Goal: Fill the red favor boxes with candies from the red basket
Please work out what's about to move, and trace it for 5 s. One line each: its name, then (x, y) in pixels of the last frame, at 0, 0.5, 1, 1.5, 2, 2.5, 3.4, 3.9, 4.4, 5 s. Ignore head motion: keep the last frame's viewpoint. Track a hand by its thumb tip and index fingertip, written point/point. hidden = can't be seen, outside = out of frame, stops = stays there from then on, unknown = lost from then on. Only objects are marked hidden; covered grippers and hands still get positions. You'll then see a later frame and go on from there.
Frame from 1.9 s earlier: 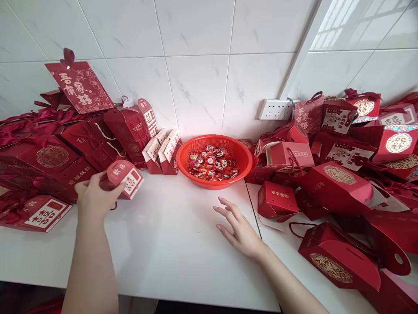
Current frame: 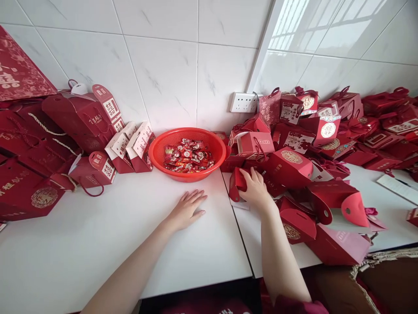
small red favor box with rounded flaps and white interior: (240, 184) (220, 187) (187, 217) (190, 215) (195, 214) (195, 210) (193, 205) (195, 210) (196, 212) (198, 204)
left hand: (204, 211)/(208, 197) (189, 192)/(192, 183) (180, 202)/(185, 181) (189, 221)/(193, 194) (192, 213)/(195, 194) (184, 204)/(190, 187) (183, 196)/(181, 178) (193, 202)/(196, 189) (190, 198)/(190, 213) (186, 206)/(197, 205)
right hand: (241, 191)/(240, 170) (229, 187)/(226, 173) (209, 196)/(208, 200) (203, 213)/(195, 210) (212, 199)/(204, 190) (215, 191)/(210, 186) (210, 194)/(206, 198) (211, 204)/(198, 200) (207, 208)/(201, 206) (216, 202)/(210, 204)

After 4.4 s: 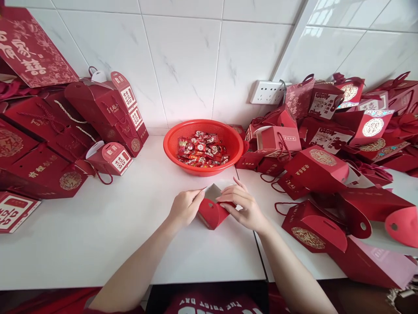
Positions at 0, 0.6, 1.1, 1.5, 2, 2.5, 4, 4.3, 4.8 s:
small red favor box with rounded flaps and white interior: (212, 208) (215, 200) (220, 203) (218, 200) (213, 196) (216, 196) (216, 199) (217, 199) (215, 194)
red wrapped candy with round emblem: hidden hidden hidden hidden hidden hidden (212, 140) (213, 201) (213, 201)
left hand: (204, 192)/(204, 206) (201, 200)/(211, 200) (201, 197)/(208, 197) (207, 203)/(212, 191) (213, 213)/(197, 168) (214, 215)/(205, 172) (214, 220)/(207, 182) (215, 219)/(208, 182) (214, 209)/(204, 179)
right hand: (223, 204)/(217, 202) (233, 199)/(227, 200) (242, 210)/(236, 206) (229, 206)/(227, 209) (220, 182)/(220, 186) (203, 163)/(194, 160) (220, 144)/(217, 149) (230, 183)/(225, 181) (227, 212)/(224, 188)

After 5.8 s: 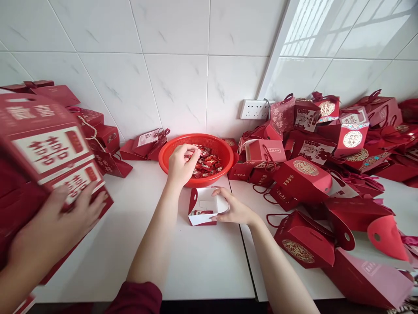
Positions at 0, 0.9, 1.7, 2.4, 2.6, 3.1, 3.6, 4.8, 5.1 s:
red wrapped candy with round emblem: hidden hidden (188, 155) (193, 153) (195, 154) (197, 152) (206, 198) (202, 208) (202, 208)

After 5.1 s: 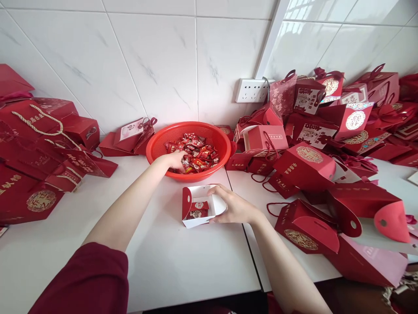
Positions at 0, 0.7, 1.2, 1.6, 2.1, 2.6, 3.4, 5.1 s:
small red wrapped candy: hidden hidden hidden (187, 161) (203, 188) (201, 200) stops
small red box with pink label and ribbon: (131, 134) (131, 134) (131, 134) (131, 134) (131, 134) (131, 134) (126, 135) (139, 151)
left hand: (185, 174)/(188, 154) (181, 165)/(185, 165) (183, 172)/(187, 169) (188, 166)/(187, 165) (205, 187)/(206, 190) (195, 190)/(198, 192) (146, 154)/(118, 139) (133, 152)/(129, 149)

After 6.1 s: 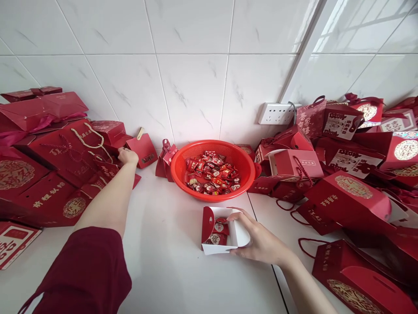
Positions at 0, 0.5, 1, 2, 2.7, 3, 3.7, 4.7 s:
small plain red tapered box with gold tab: (142, 149) (138, 148) (127, 147) (123, 152) stops
small red box with pink label and ribbon: (163, 162) (163, 162) (163, 162) (164, 154) (134, 146) (136, 151) stops
small red floral favor box: (170, 158) (170, 158) (170, 158) (169, 158) (148, 150) (154, 151) stops
small red floral favor box: (132, 180) (132, 180) (132, 180) (132, 180) (132, 180) (132, 180) (122, 180) (110, 167)
left hand: (144, 146)/(137, 143) (146, 157)/(147, 149) (146, 162)/(141, 152) (169, 170)/(158, 154) (154, 157)/(144, 148) (161, 167)/(156, 154) (132, 173)/(128, 170) (141, 188)/(138, 176)

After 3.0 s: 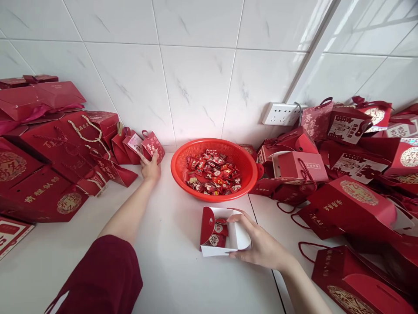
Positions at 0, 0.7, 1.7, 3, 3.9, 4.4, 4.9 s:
small red favor box with rounded flaps and white interior: (221, 232) (222, 232) (221, 233) (220, 232) (219, 235) (216, 238) (213, 238)
small red floral favor box: (153, 147) (153, 150) (153, 150) (138, 165) (125, 172) stops
small red floral favor box: (125, 176) (117, 178) (105, 163) (101, 164) stops
left hand: (160, 164)/(155, 150) (130, 170)/(126, 166) (139, 185)/(136, 172) (144, 178)/(128, 175) (181, 234)/(180, 200) (204, 246)/(192, 201) (200, 244)/(193, 205)
right hand: (235, 255)/(229, 224) (236, 256)/(230, 226) (234, 258)/(230, 226) (231, 256)/(228, 226) (230, 258)/(228, 229) (227, 270)/(236, 213) (231, 250)/(231, 212)

